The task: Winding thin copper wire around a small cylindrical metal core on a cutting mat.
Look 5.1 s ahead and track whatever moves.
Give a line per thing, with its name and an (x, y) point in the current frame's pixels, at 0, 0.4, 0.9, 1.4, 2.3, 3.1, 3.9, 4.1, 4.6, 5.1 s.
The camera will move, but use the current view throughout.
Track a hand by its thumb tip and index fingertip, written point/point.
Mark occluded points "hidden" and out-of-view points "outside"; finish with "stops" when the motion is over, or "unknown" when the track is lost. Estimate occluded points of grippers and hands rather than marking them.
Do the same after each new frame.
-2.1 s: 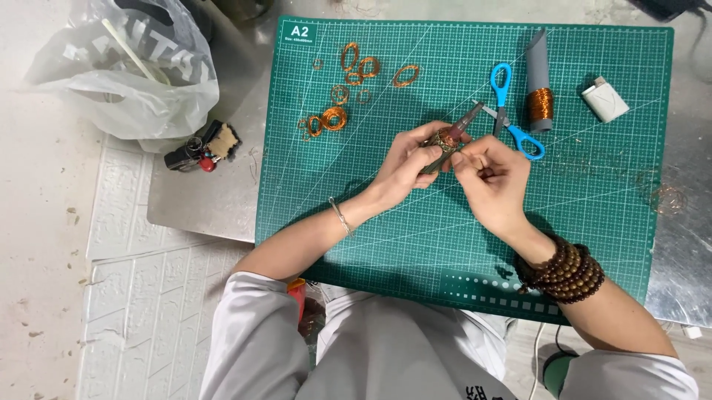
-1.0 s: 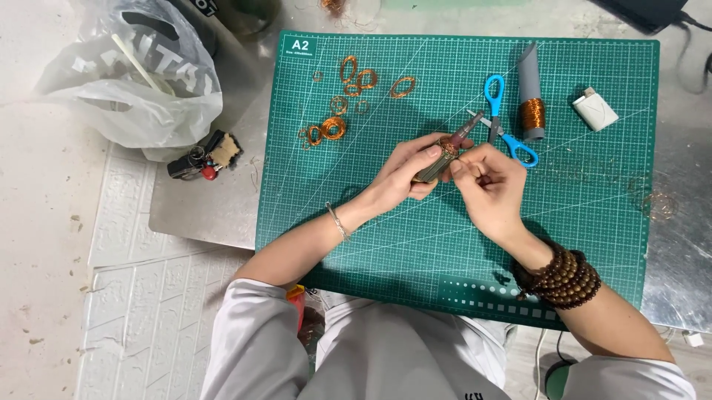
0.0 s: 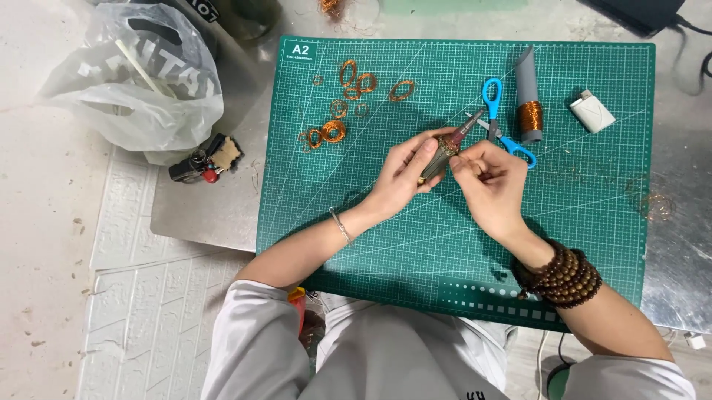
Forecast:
left hand: (432, 144)/(455, 132) (429, 142)/(455, 133) (444, 148)/(458, 124) (436, 145)/(458, 131) (434, 144)/(457, 136) (431, 143)/(453, 133) (431, 150)/(451, 131) (433, 152)/(453, 131) (448, 160)/(457, 135) (444, 155)/(452, 138)

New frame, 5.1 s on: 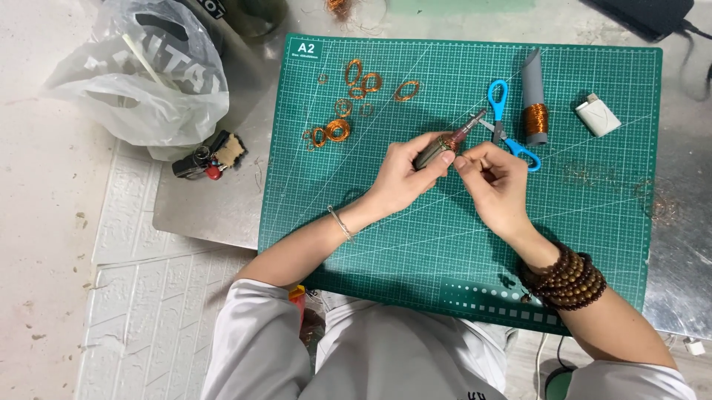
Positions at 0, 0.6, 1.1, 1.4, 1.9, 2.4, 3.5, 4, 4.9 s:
small cylindrical metal core with copper winding: (446, 143) (451, 159) stops
left hand: (449, 157)/(458, 140) (457, 172)/(456, 146) (454, 174)/(453, 149) (455, 175)/(452, 150) (453, 176)/(451, 151) stops
right hand: (459, 156)/(456, 169) (460, 162)/(454, 136) (462, 164)/(456, 141) (458, 167)/(455, 146) (461, 168)/(458, 147) stops

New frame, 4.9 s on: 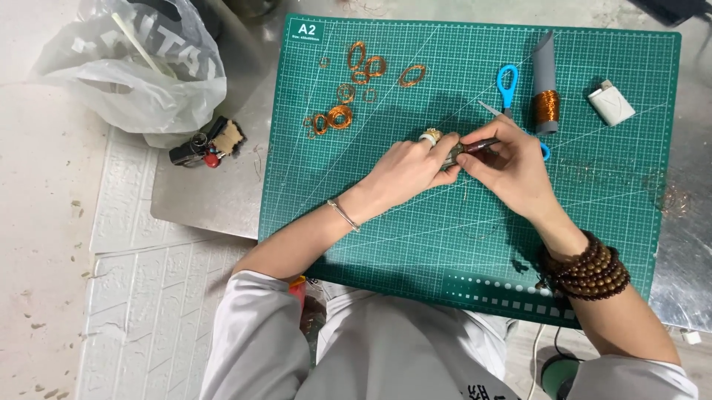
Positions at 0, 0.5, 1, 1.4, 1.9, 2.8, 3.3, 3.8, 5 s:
right hand: (462, 157)/(466, 139) (458, 159)/(468, 143) (462, 152)/(468, 141) (461, 163)/(452, 162) (467, 167)/(448, 166) (459, 165)/(455, 159) (460, 164)/(459, 163) (457, 167)/(460, 164) (457, 166)/(465, 153)

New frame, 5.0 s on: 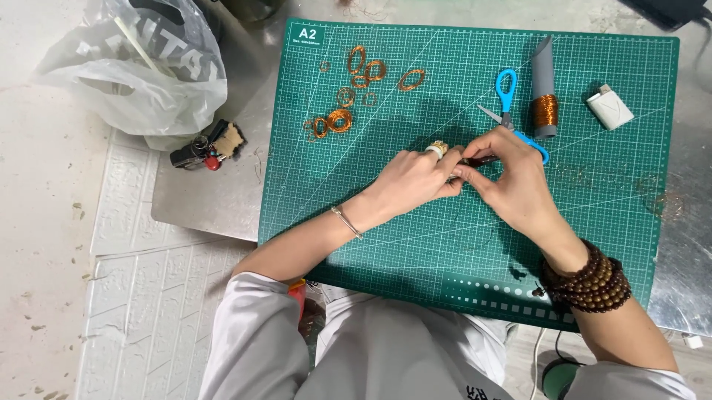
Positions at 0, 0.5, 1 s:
left hand: (457, 177)/(455, 157) (464, 172)/(461, 150) (460, 169)/(455, 141)
right hand: (455, 169)/(463, 156) (458, 160)/(470, 146) (636, 108)/(609, 103)

